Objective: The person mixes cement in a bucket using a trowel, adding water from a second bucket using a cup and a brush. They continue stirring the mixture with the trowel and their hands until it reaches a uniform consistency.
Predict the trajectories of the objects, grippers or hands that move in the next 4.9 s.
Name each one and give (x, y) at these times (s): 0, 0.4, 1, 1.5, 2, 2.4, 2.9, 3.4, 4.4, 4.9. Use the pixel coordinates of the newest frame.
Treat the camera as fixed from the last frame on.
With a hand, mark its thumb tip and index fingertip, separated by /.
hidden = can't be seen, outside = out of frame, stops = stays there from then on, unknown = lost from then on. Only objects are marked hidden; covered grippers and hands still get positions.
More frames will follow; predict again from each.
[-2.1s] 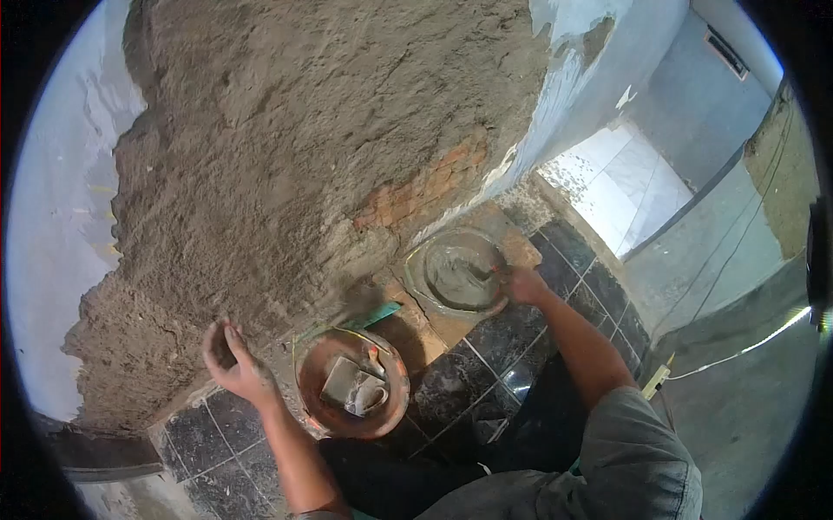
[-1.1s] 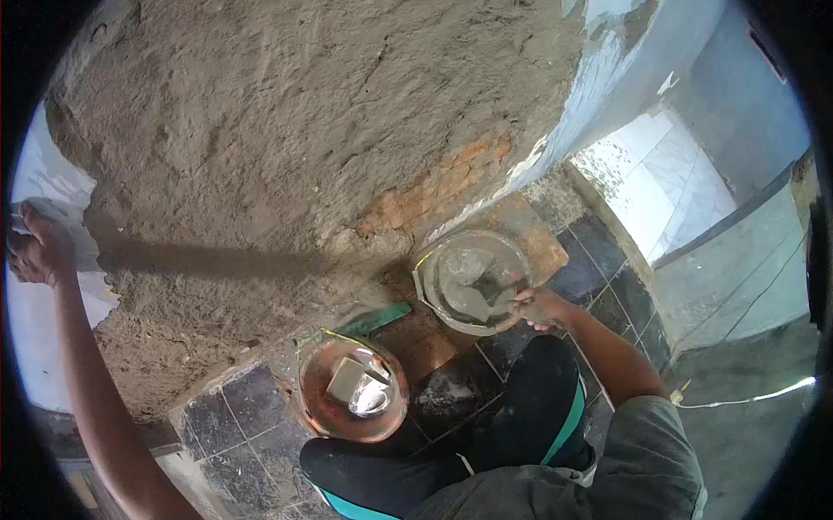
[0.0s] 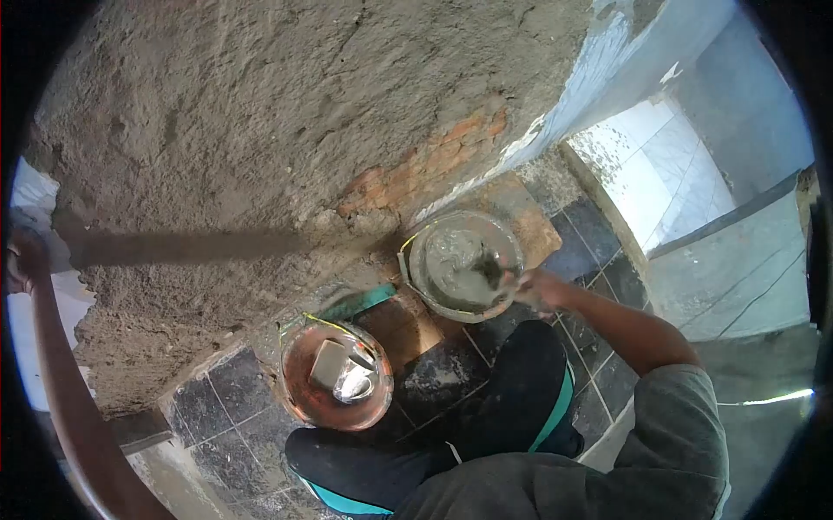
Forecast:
cement trowel: (496, 274) (485, 270) (488, 293) (494, 253) (484, 294) (490, 286) (494, 257) (510, 270) (480, 262) (507, 259)
right hand: (513, 300)/(514, 299) (503, 288)/(500, 277) (508, 305)/(512, 303) (513, 275)/(516, 264) (511, 295)/(514, 302) (513, 296)/(509, 303) (490, 220)/(490, 229) (530, 254)/(537, 254) (495, 244)/(500, 241) (533, 239)/(537, 236)

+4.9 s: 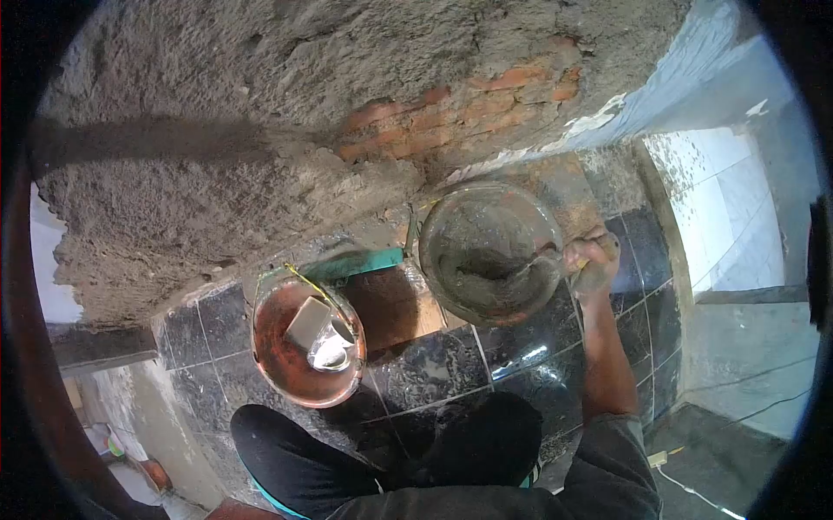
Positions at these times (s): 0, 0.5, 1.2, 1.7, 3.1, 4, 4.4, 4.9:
cement trowel: (540, 261) (516, 268) (505, 273) (537, 275) (542, 288) (501, 266) (516, 279) (539, 285)
white patterned cup: (331, 350) (331, 350) (325, 343) (317, 343) (442, 219) (325, 341) (322, 348) (322, 348)
right hand: (582, 245)/(587, 241) (538, 251)/(545, 247) (537, 251)/(544, 251) (600, 267)/(598, 269) (567, 266)/(571, 272) (515, 254)/(529, 245) (559, 273)/(566, 275) (608, 277)/(606, 281)

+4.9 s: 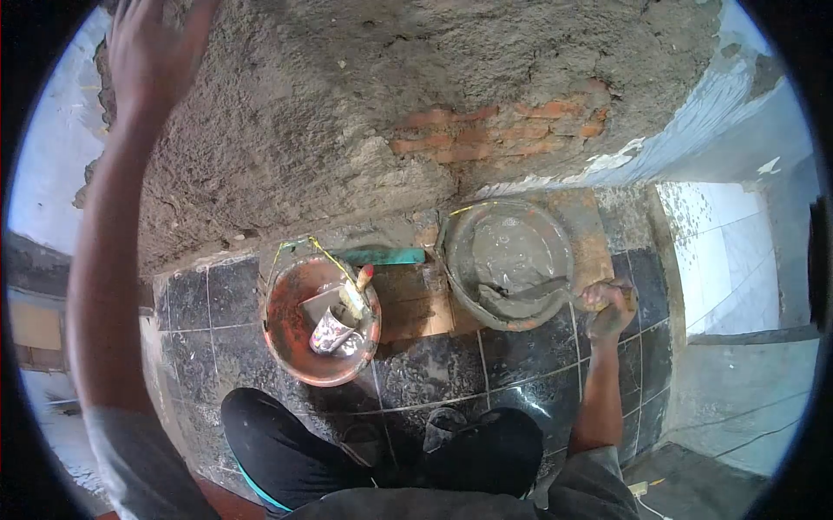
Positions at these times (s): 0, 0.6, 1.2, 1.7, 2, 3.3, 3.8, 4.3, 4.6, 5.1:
cement trowel: (553, 287) (541, 243) (521, 270) (542, 266) (532, 241) hidden hidden (554, 274) (546, 230) (538, 255)
right hand: (614, 285)/(612, 290) (563, 204)/(567, 202) (533, 265)/(548, 258) (599, 262)/(597, 266) (553, 200)/(561, 199) unknown

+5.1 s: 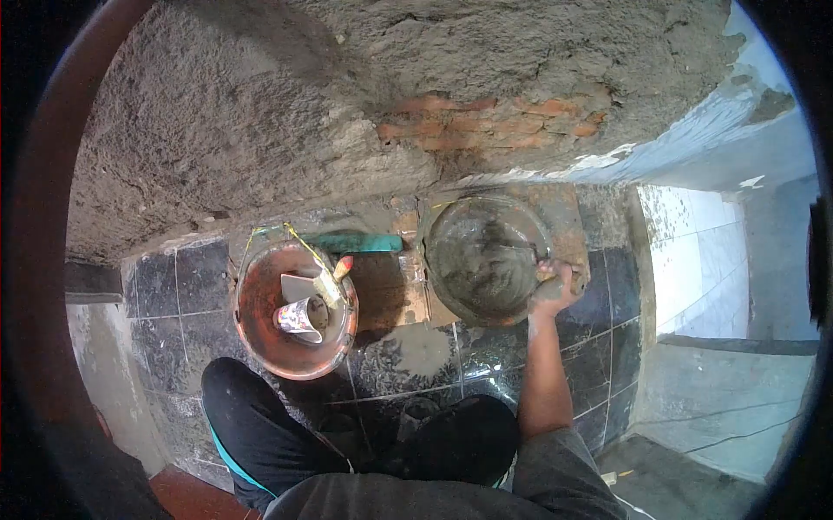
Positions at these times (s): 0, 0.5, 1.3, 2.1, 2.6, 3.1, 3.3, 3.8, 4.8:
cement trowel: (523, 253) (551, 271) (511, 269) (532, 243) (517, 278) (513, 232) (486, 236) (505, 276) (498, 245)
right hand: (560, 263)/(564, 264) (586, 254)/(588, 253) (521, 270)/(524, 274) (578, 243)/(574, 244) (562, 277)/(561, 281) (519, 212)/(529, 208) (486, 219)/(502, 205) (519, 277)/(528, 272) (520, 237)/(528, 238)

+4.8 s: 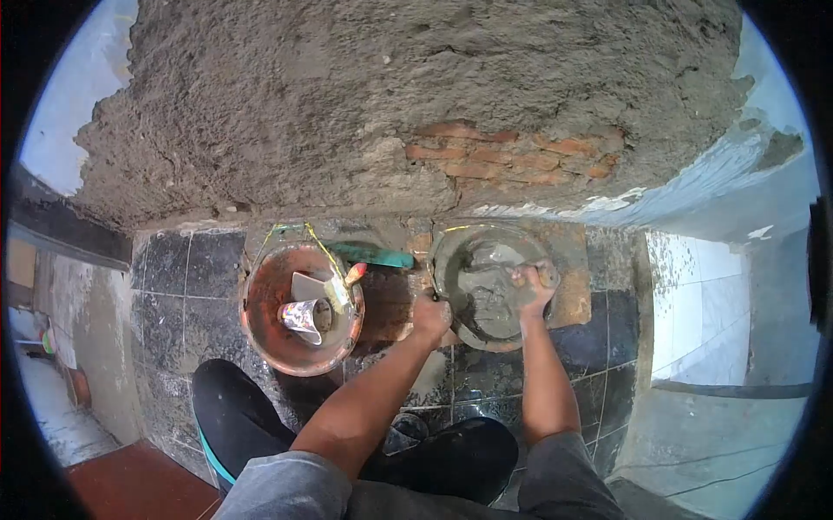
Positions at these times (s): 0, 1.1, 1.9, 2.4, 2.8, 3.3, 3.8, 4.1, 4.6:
cement trowel: (505, 270) (527, 281) (507, 302) (529, 278) (502, 270) (517, 279) (536, 304) (521, 316) (528, 291)
right hand: (526, 265)/(533, 267) (565, 277)/(560, 273) (534, 298)/(539, 296) (569, 256)/(567, 258) (526, 268)/(532, 270) (563, 277)/(566, 275) (576, 307)/(567, 311) (557, 323)/(550, 328) (566, 263)/(573, 269)

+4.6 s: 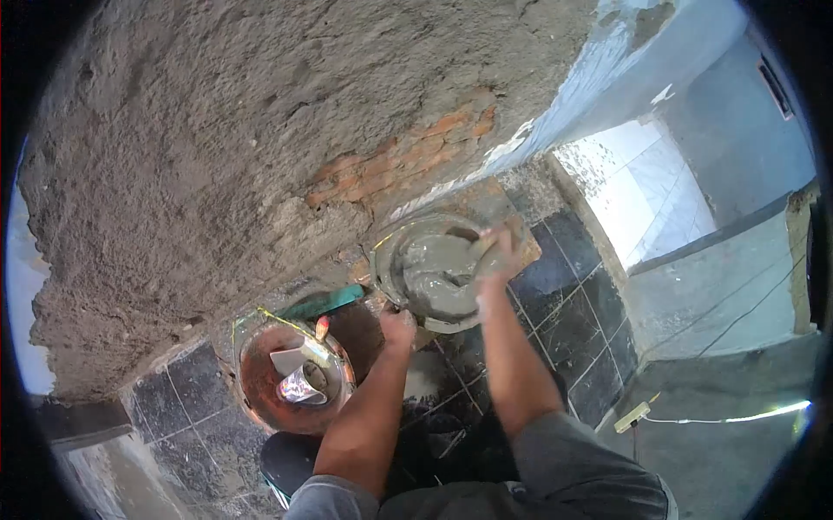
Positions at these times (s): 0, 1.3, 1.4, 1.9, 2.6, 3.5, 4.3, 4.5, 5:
cement trowel: (469, 268) (459, 285) (454, 288) (477, 288) (450, 248) (438, 275) (467, 263) (451, 279) (448, 273)
grey cement bucket: (436, 272) (441, 280) (440, 281) (441, 282) (423, 274) stops
left hand: (407, 310)/(404, 295) (432, 331)/(429, 330) (439, 337)/(438, 335) (393, 269)/(380, 267) (394, 311)/(390, 316) (372, 290)/(356, 295) (374, 293)/(356, 294) (373, 291)/(356, 293) (376, 286)/(358, 290)
right hand: (489, 228)/(498, 229) (462, 264)/(473, 267) (465, 265)/(475, 269) (507, 275)/(499, 277) (463, 225)/(463, 232) (450, 287)/(452, 288) (490, 277)/(490, 277) (472, 261)/(474, 261) (469, 258)/(469, 260)

